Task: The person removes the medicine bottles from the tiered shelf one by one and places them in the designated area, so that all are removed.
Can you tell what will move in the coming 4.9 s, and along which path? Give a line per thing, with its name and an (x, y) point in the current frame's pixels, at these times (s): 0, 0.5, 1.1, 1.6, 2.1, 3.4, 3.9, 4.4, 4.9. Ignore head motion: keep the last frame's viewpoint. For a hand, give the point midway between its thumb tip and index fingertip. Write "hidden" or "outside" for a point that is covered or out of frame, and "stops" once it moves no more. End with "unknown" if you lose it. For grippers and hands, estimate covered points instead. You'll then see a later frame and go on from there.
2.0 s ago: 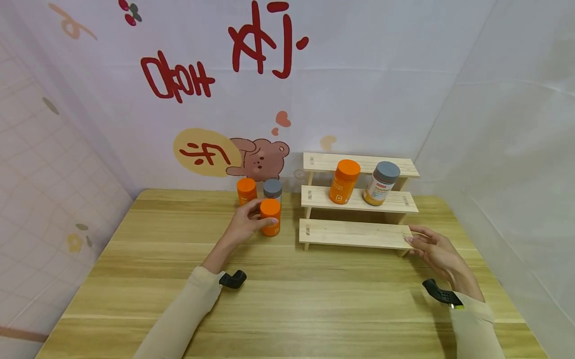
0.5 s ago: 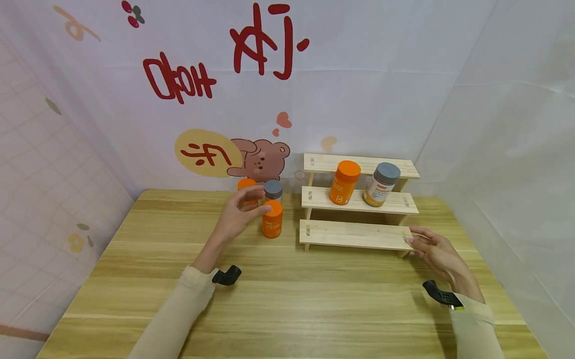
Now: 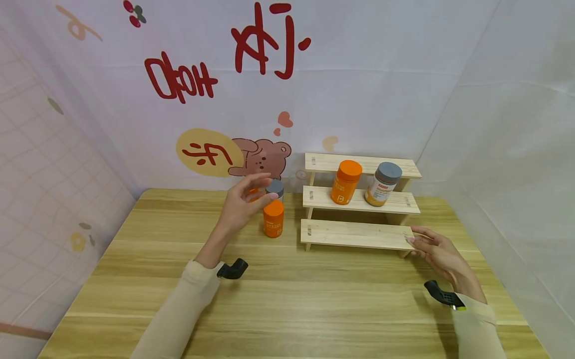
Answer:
orange medicine bottle: (346, 182) (346, 182) (346, 182) (346, 182) (346, 183) (341, 187) (333, 187) (323, 190) (309, 193)
left hand: (272, 186) (291, 183) (320, 181) (338, 178) (349, 172) (346, 176) (338, 177) (328, 180) (311, 183)

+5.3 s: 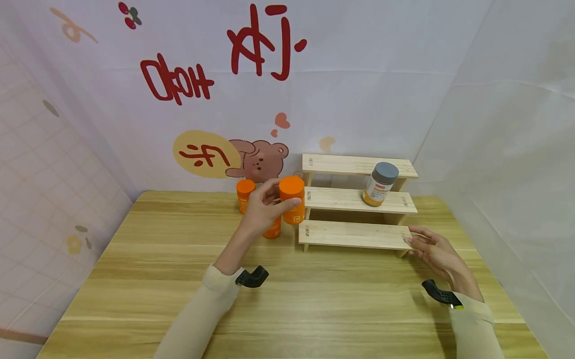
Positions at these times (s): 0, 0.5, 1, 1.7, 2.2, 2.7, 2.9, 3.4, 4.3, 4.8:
orange medicine bottle: (292, 200) (271, 202) (244, 199) (237, 209) (240, 216) (243, 217) stops
left hand: (294, 191) (271, 192) (243, 189) (238, 200) (238, 208) (242, 209) (243, 209) (243, 207) (250, 185) (277, 181)

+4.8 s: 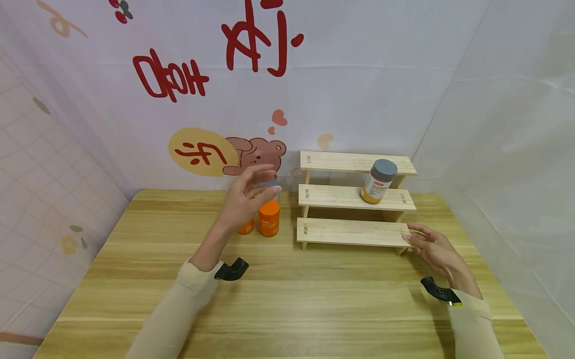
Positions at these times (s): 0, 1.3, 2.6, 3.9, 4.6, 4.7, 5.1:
gray-capped medicine bottle: (378, 182) (378, 182) (379, 183) (381, 188) (377, 190) (375, 191) (366, 193)
left hand: (274, 179) (347, 181) (383, 172) (389, 178) (384, 180) (382, 181) (372, 183)

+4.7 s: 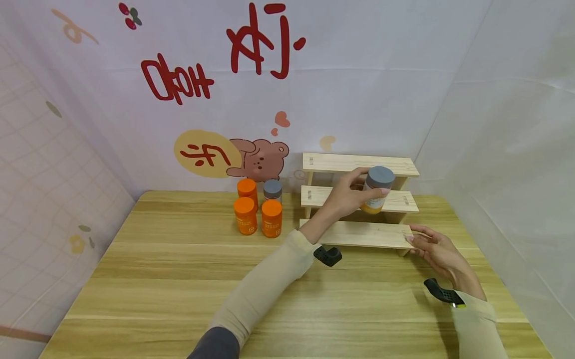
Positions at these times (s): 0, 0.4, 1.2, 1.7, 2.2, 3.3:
gray-capped medicine bottle: (376, 190) (367, 192) (342, 194) (317, 196) (297, 203) (274, 236)
left hand: (383, 180) (373, 182) (346, 185) (320, 188) (297, 194) (276, 231)

